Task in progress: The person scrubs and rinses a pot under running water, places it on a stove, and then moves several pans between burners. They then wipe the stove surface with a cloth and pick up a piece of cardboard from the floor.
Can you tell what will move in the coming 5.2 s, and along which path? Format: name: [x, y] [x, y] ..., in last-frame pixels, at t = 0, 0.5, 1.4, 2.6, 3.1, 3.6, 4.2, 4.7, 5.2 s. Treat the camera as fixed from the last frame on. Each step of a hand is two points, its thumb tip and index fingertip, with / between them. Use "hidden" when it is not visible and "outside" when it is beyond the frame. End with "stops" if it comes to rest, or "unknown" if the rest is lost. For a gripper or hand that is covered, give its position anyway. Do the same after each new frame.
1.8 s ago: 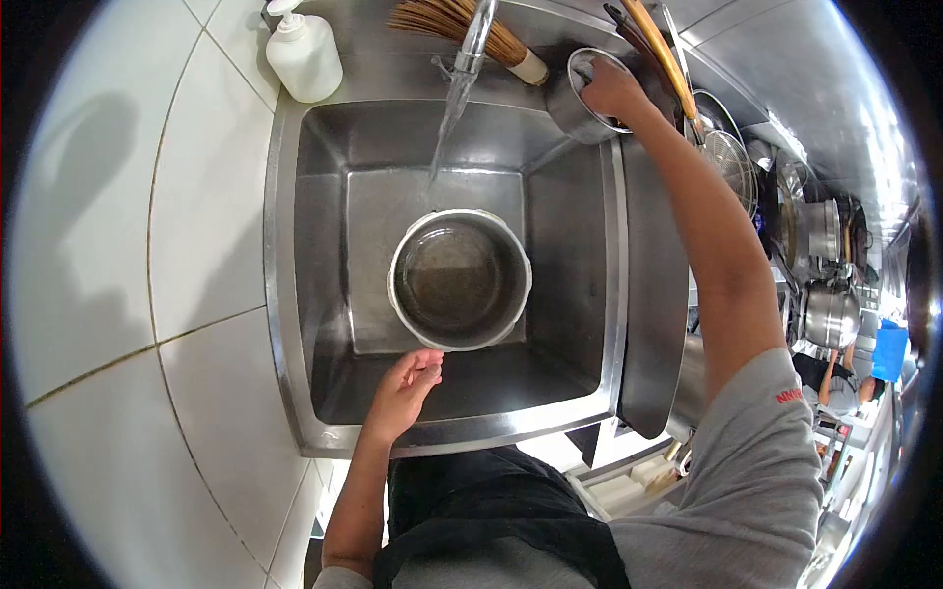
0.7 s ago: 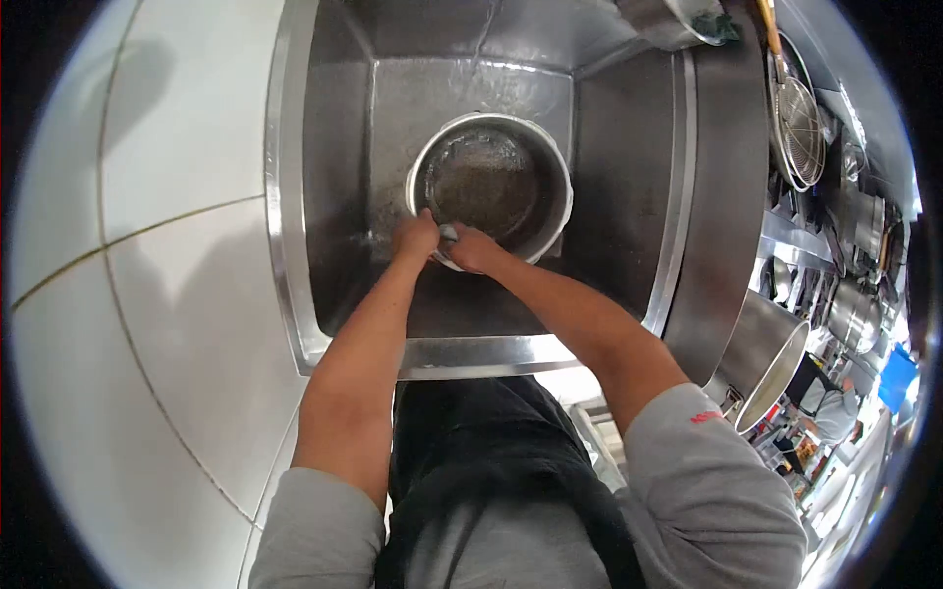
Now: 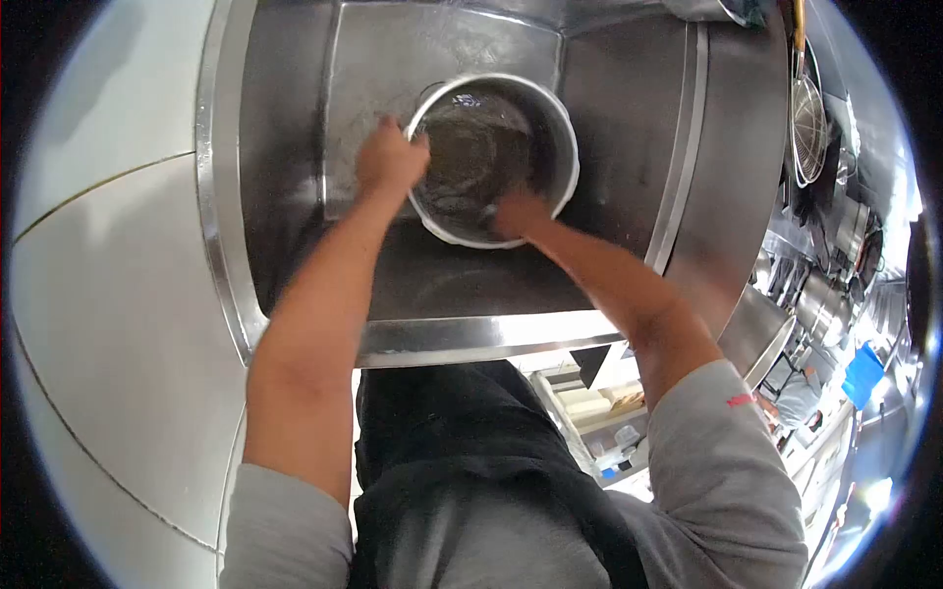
aluminum pressure cooker pot: [492, 161] [505, 161] [543, 199] [543, 199] [543, 199] [543, 199] [543, 199] [543, 199] [501, 171]
green scouring cloth: [744, 12] [744, 12] outside [562, 109] [522, 116] [522, 111] [506, 136] [510, 129] [462, 189]
yellow-backed 3M sandpaper piece: [495, 202] [493, 194] hidden [348, 187] stops
black sandpaper piece: hidden hidden hidden hidden [499, 102] [523, 115] [498, 126] [465, 115] [344, 100]
left hand: [418, 136]/[392, 125] [444, 129]/[426, 99] [407, 187]/[390, 151] [549, 150]/[539, 91] [506, 130]/[485, 87] [510, 122]/[515, 100] [487, 129]/[488, 114] [440, 108]/[442, 90] [436, 176]/[412, 183]
right hand: [497, 224]/[504, 212] [486, 202]/[490, 208] outside/[752, 1] [556, 78]/[536, 87] [531, 100]/[509, 94] [556, 87]/[513, 90] [520, 116]/[494, 114] [526, 127]/[504, 123] [476, 238]/[481, 216]

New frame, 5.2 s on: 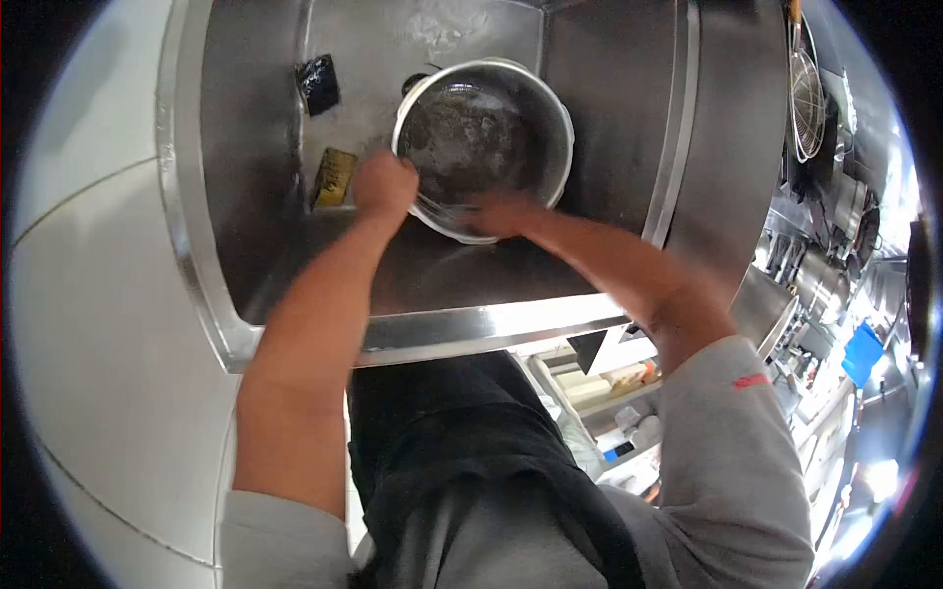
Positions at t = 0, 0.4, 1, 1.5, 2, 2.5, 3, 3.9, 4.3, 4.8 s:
aluminum pressure cooker pot: [483, 150] [462, 149] [472, 152] [467, 151] [460, 151] [460, 147] [467, 138] [460, 146] [476, 147] [496, 142]
green scouring cloth: [444, 174] [423, 206] hidden hidden [499, 79] [525, 130] hidden hidden [430, 180] [458, 208]
left hand: [417, 160]/[392, 169] [388, 137]/[371, 143] [437, 78]/[435, 82] [432, 73]/[440, 82] [425, 73]/[433, 85] [448, 76]/[441, 86] [453, 79]/[441, 83] [451, 79]/[436, 80] [432, 78]/[439, 80] [454, 173]/[436, 134]
right hand: [463, 222]/[468, 199] [434, 213]/[429, 193] [522, 201]/[521, 182] [509, 155]/[511, 146] [441, 115]/[437, 119] [533, 145]/[530, 124] [439, 174]/[437, 152] [511, 176]/[511, 149] [431, 137]/[421, 148] [490, 225]/[462, 199]

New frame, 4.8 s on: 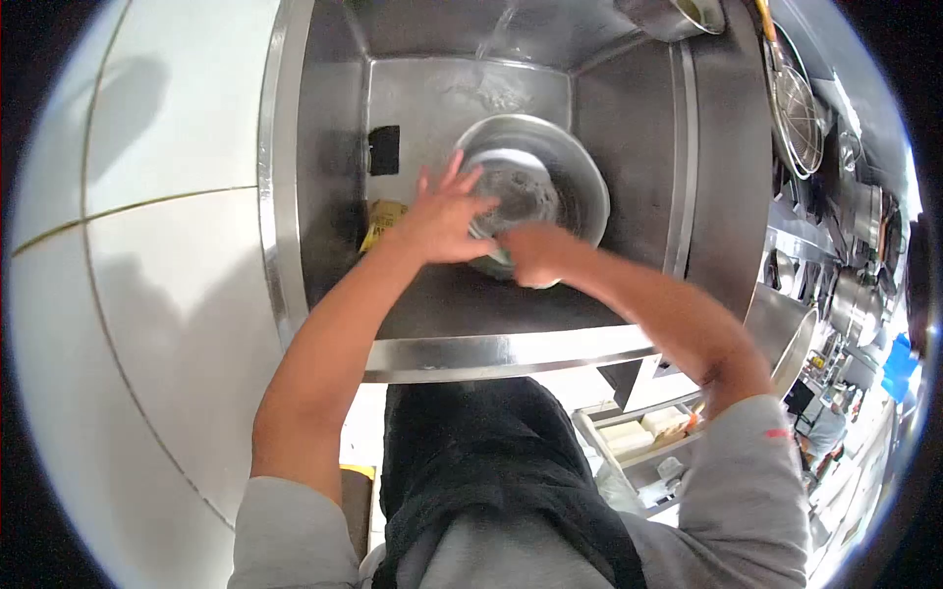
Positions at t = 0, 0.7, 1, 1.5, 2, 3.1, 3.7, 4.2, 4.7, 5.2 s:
aluminum pressure cooker pot: [528, 194] [519, 182] [553, 149] [569, 145] [549, 165] [482, 191] [495, 164] [531, 184] [536, 197] [539, 203]
green scouring cloth: [502, 253] [553, 125] [560, 107] [573, 77] hidden [536, 145] [583, 157] [588, 144] [558, 186] [559, 186]
black sandpaper piece: [385, 150] [385, 150] [385, 150] [385, 150] [385, 150] [385, 150] [385, 150] [385, 150] [403, 150] [400, 164]
left hand: [498, 222]/[483, 191] [480, 162]/[477, 192] [510, 118]/[499, 135] [533, 129]/[518, 143] [519, 165]/[502, 171] [379, 177]/[400, 182] [408, 177]/[418, 167] [493, 167]/[489, 177] [402, 165]/[377, 142] [393, 166]/[377, 172]
right hand: [529, 267]/[506, 246] [536, 129]/[556, 113] [537, 130]/[547, 124] [549, 88]/[568, 89] [544, 84]/[549, 87] [525, 149]/[528, 139] [577, 152]/[587, 158] [574, 149]/[594, 127] [552, 189]/[568, 169] [552, 192]/[569, 172]

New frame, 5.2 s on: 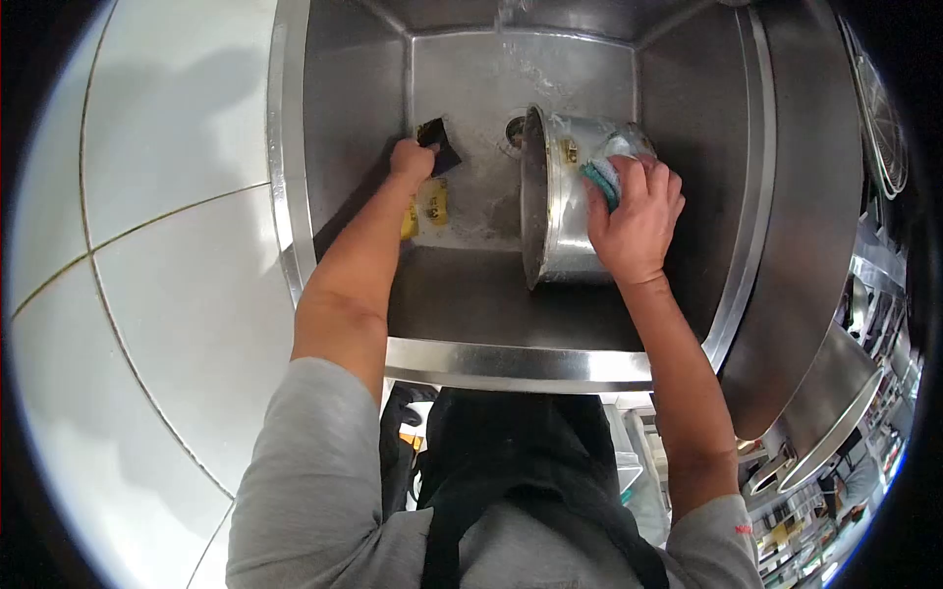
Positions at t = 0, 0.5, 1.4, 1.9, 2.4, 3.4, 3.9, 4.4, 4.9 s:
aluminum pressure cooker pot: [581, 199] [588, 201] [608, 245] [604, 198] [569, 158] [542, 203] [550, 204] stops
green scouring cloth: [603, 180] [605, 177] [576, 163] hidden [694, 9] [512, 130] [526, 92] [540, 147] [558, 130]
yellow-backed 3M sandpaper piece: [424, 208] [442, 207] [694, 460] hidden hidden hidden hidden hidden hidden
black sandpaper piece: [438, 147] [484, 229] stops
left hand: [440, 147]/[425, 153] [427, 198]/[426, 180] [498, 145]/[502, 139] [565, 143]/[554, 163] [557, 178]/[539, 191] [537, 281]/[526, 241] [521, 212]/[502, 239] [502, 101]/[505, 126] [523, 115]/[511, 121]
right hand: [595, 187]/[615, 162] [597, 189]/[617, 165] [549, 195]/[556, 127] unknown

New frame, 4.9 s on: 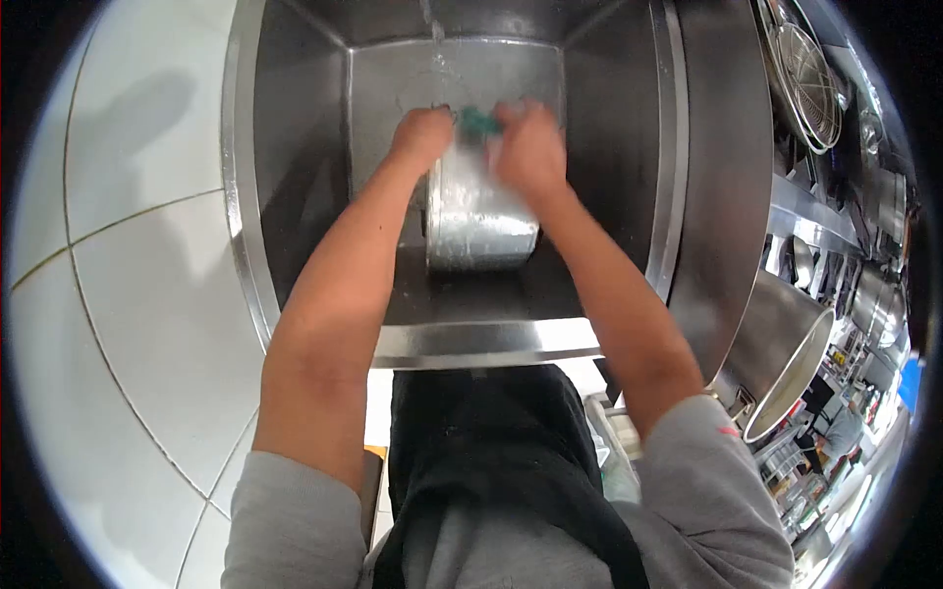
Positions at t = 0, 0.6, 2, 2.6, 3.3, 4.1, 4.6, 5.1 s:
aluminum pressure cooker pot: [480, 199] [478, 183] [459, 188] [474, 187] [464, 191] [464, 201] [477, 194] [472, 185]
green scouring cloth: [479, 125] [490, 203] [489, 164] [464, 114] [490, 100] [430, 119] [453, 88] [479, 204]
yellow-backed 3M sandpaper piece: hidden hidden hidden hidden [483, 102] [463, 193] [536, 115] hidden
left hand: [449, 116]/[439, 122] [454, 190]/[439, 207] [481, 203]/[440, 222] [486, 209]/[440, 224] [485, 205]/[443, 229] [498, 231]/[452, 223] [497, 234]/[448, 234] [487, 230]/[461, 215]
right hand: [487, 162]/[486, 138] [505, 208]/[500, 174] [504, 168]/[474, 139] [470, 118]/[463, 103] [467, 86]/[465, 77] [434, 143]/[456, 132] [479, 93]/[492, 87] [500, 213]/[486, 192]

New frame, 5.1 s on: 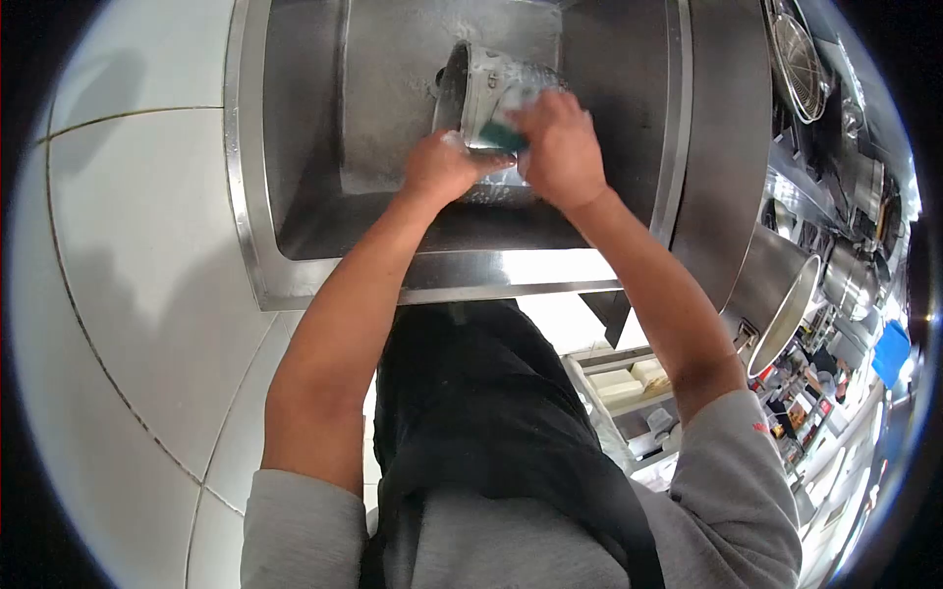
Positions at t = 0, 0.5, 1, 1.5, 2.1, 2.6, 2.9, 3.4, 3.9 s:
aluminum pressure cooker pot: [494, 115] [503, 123] [472, 121] [485, 114] [471, 125] [464, 125] [466, 123] [458, 123] [444, 129]
green scouring cloth: [504, 131] [522, 41] [480, 78] [482, 68] [443, 88] [460, 45] [465, 27] [442, 49] [427, 108]
left hand: [508, 160]/[475, 148] [481, 89]/[458, 108] [447, 52]/[424, 64] outside [427, 96]/[417, 145] [429, 93]/[414, 122] [404, 96]/[401, 135] [401, 102]/[399, 149] [404, 130]/[379, 152]
right hand: [524, 141]/[511, 120] [522, 73]/[524, 53] [503, 97]/[494, 63] [497, 87]/[500, 55] [467, 88]/[460, 66] [478, 62]/[472, 45] [471, 57]/[467, 37] [455, 68]/[444, 51] [443, 100]/[431, 80]

